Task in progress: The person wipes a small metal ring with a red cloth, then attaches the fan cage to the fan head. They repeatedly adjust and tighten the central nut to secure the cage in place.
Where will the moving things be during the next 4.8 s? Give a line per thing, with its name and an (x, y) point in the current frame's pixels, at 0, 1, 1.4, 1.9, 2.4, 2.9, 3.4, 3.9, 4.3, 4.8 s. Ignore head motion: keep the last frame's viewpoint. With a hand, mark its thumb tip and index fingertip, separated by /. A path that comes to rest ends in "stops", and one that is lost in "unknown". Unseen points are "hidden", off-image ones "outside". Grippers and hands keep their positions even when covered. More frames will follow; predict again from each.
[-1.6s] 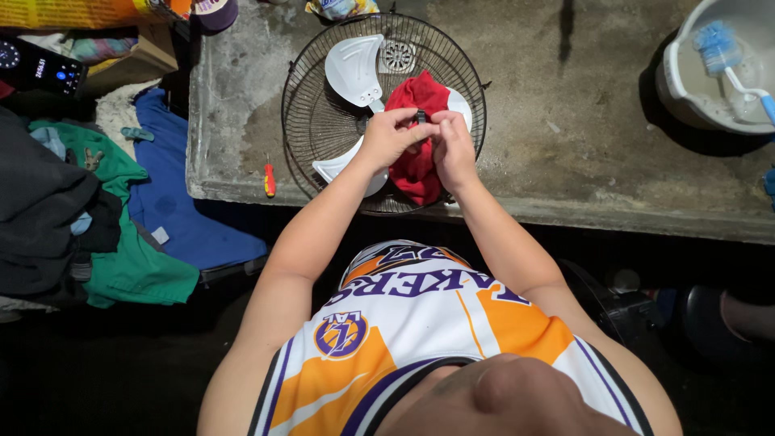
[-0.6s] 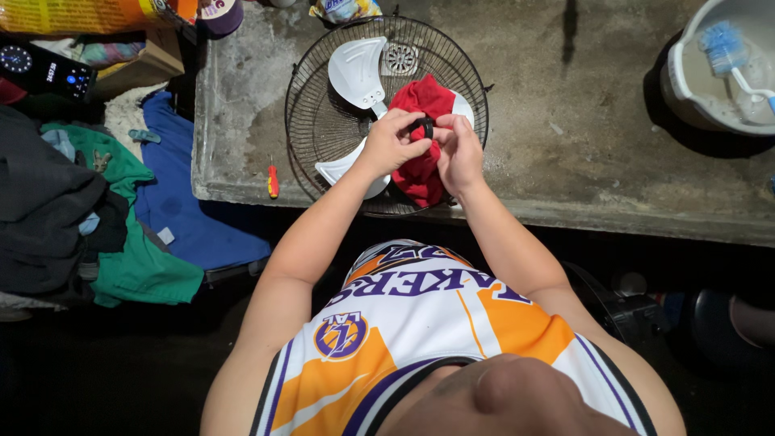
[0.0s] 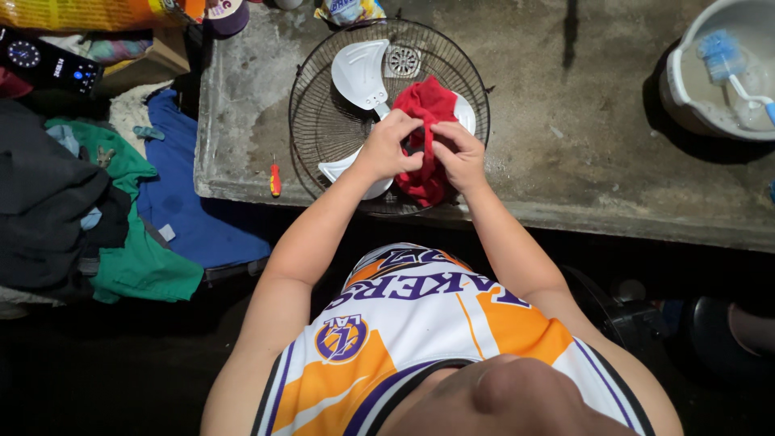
small black ring nut: (415, 138) (394, 128) (400, 141) (410, 128) (411, 130) (401, 120) (406, 123) (395, 126) (404, 147) (444, 176)
left hand: (421, 154)/(420, 122) (406, 134)/(399, 123) (409, 142)/(400, 139) (401, 130)/(411, 136) (398, 128)/(410, 134) (398, 125)/(404, 126) (410, 130)/(409, 139) (390, 132)/(399, 134) (394, 146)/(405, 152) (434, 172)/(445, 184)
right hand: (435, 144)/(435, 129) (414, 142)/(416, 132) (424, 130)/(426, 128) (425, 129)/(426, 121) (429, 125)/(429, 123) (434, 128)/(434, 127) (422, 138)/(423, 136) (432, 135)/(435, 124) (418, 142)/(418, 141) (445, 181)/(455, 180)

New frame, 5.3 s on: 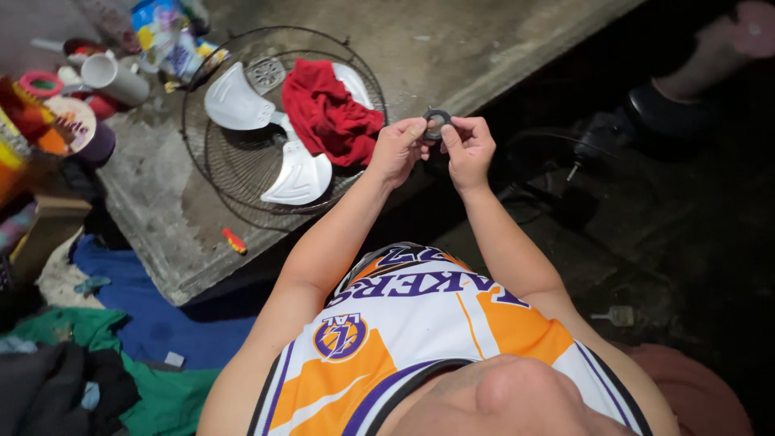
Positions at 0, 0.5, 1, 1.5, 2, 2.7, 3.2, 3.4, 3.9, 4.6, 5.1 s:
small black ring nut: (436, 125) (508, 151) (566, 199) (606, 239) (633, 256) (657, 235) (658, 212) (664, 213) (692, 224) (739, 245) (704, 215)
left hand: (420, 122)/(433, 124) (499, 153)/(504, 149) (551, 195)/(557, 201) (591, 233)/(598, 235) (614, 249)/(622, 255) (625, 228)/(643, 237) (631, 204)/(648, 212) (637, 203)/(653, 214) (669, 214)/(683, 225) (710, 229)/(726, 246) (684, 201)/(696, 215)
right hand: (446, 128)/(453, 124) (513, 161)/(523, 156) (565, 213)/(585, 207) (606, 254)/(624, 248) (641, 272)/(657, 259) (672, 262)/(696, 239) (670, 236)/(690, 219) (674, 236)/(697, 220) (702, 246)/(722, 231) (751, 266)/(768, 250) (710, 232)/(729, 221)

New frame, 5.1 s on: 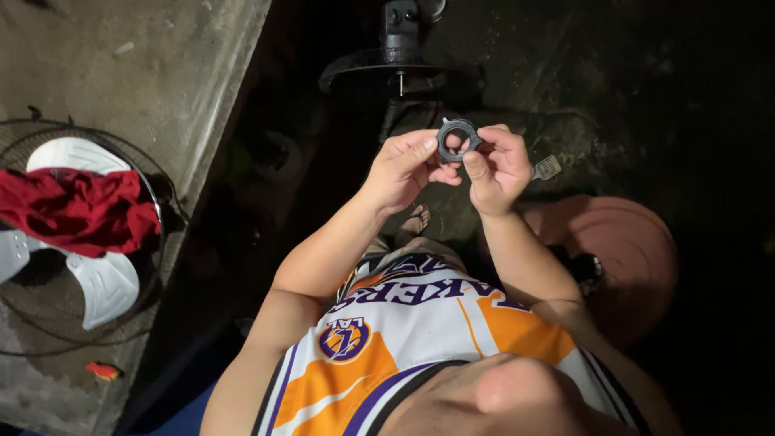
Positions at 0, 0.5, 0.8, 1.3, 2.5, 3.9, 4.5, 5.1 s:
small black ring nut: (457, 140) (422, 110) (417, 116) (413, 117) (414, 109) (421, 82) (423, 100) (419, 89)
black wire rear fan cage: (400, 70) (400, 70) (400, 70) (400, 70) (400, 70) (379, 87) stops
left hand: (428, 138)/(453, 142) (402, 109)/(419, 109) (402, 115)/(415, 111) (403, 120)/(405, 112) (381, 93)/(365, 78) (372, 86)/(377, 78) (368, 87)/(374, 80) (365, 89)/(371, 83)
right hand: (468, 158)/(484, 134) (427, 123)/(439, 107) (421, 124)/(430, 113) (404, 127)/(423, 113) (403, 110)/(420, 94) (413, 93)/(427, 78) (410, 97)/(422, 86) (412, 79)/(416, 75)

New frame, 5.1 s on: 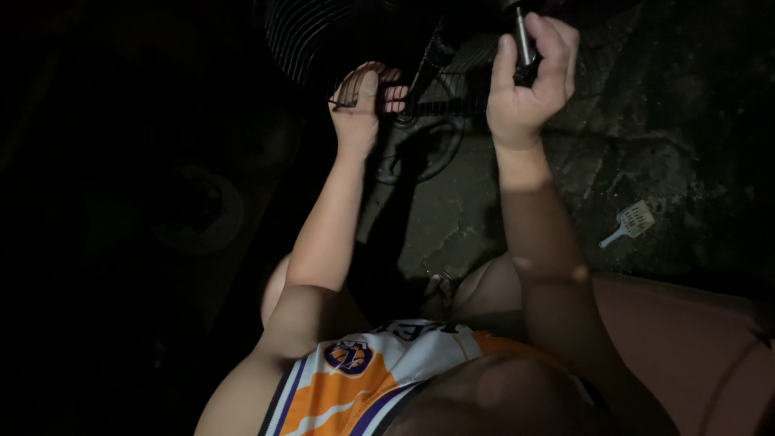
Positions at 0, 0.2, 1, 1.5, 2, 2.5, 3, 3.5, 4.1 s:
small black ring nut: (527, 58) (530, 55) (529, 47) (523, 46) (528, 49) (524, 42) (530, 40) (533, 29) (527, 36)
black wire rear fan cage: (424, 36) (423, 40) (440, 35) (458, 29) (463, 28) (445, 41) stops
left hand: (369, 72)/(379, 63) (375, 80)/(387, 73) (384, 85)/(392, 71) (373, 79)/(387, 66) (379, 78)/(391, 66) (388, 90)/(405, 85) (380, 86)/(388, 75) (382, 88)/(395, 83) (378, 82)/(389, 78)
right hand: (505, 34)/(532, 15) (507, 32)/(541, 11) (506, 27)/(534, 5) (510, 39)/(531, 19) (513, 35)/(537, 15) (498, 27)/(532, 6) (497, 17)/outside (489, 14)/outside (485, 23)/outside

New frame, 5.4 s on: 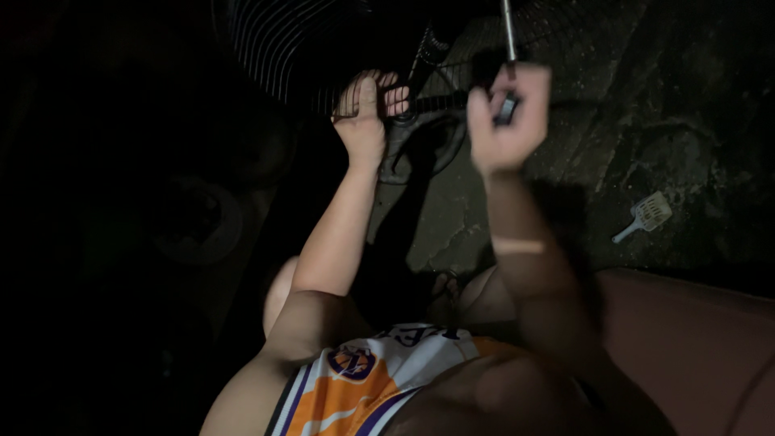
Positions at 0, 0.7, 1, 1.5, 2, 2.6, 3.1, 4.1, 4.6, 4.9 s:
black wire rear fan cage: (448, 36) (465, 16) (461, 3) outside outside hidden hidden hidden hidden hidden
black pedestal fan stand with motor: (427, 56) (428, 55) (431, 48) (423, 14) outside hidden hidden hidden hidden hidden
left hand: (366, 80)/(379, 72) (364, 72)/(374, 64) (362, 68)/(372, 59) (307, 83)/(323, 66) (89, 135)/(95, 93) unknown
right hand: (479, 91)/(498, 80) (414, 65)/(419, 68) (415, 63)/(416, 68) (408, 68)/(424, 39) (362, 24)/outside unknown

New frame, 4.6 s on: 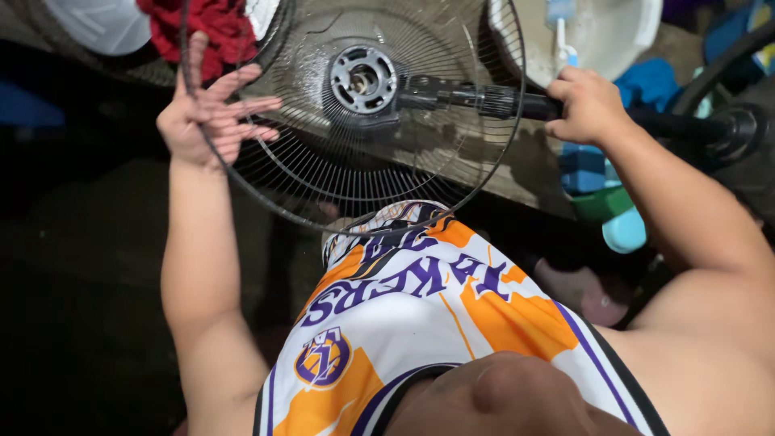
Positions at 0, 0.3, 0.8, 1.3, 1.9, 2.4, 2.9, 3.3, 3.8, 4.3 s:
black wire rear fan cage: (357, 80) (386, 51) (324, 92) (331, 96) (343, 89) (344, 96) (341, 94) (340, 93) (336, 91) (332, 96)
black pedestal fan stand with motor: (499, 102) (514, 82) (447, 60) (456, 59) (462, 56) (465, 56) (462, 55) (462, 55) (462, 53) (456, 57)
left hand: (200, 109)/(197, 38) (227, 54)/outside (195, 156)/(184, 110) (212, 170)/(197, 127) (230, 171)/(214, 126) (234, 174)/(219, 127) (229, 169)/(217, 126) (230, 172)/(215, 127) (230, 175)/(210, 128) (223, 182)/(200, 137)
right hand: (550, 127)/(560, 102) (564, 117)/(579, 97) (507, 58)/(502, 30) (519, 59)/(518, 32) (519, 58)/(521, 33) (520, 60)/(523, 34) (520, 57)/(524, 34) (519, 59)/(524, 35) (520, 59)/(522, 32) (497, 14)/outside

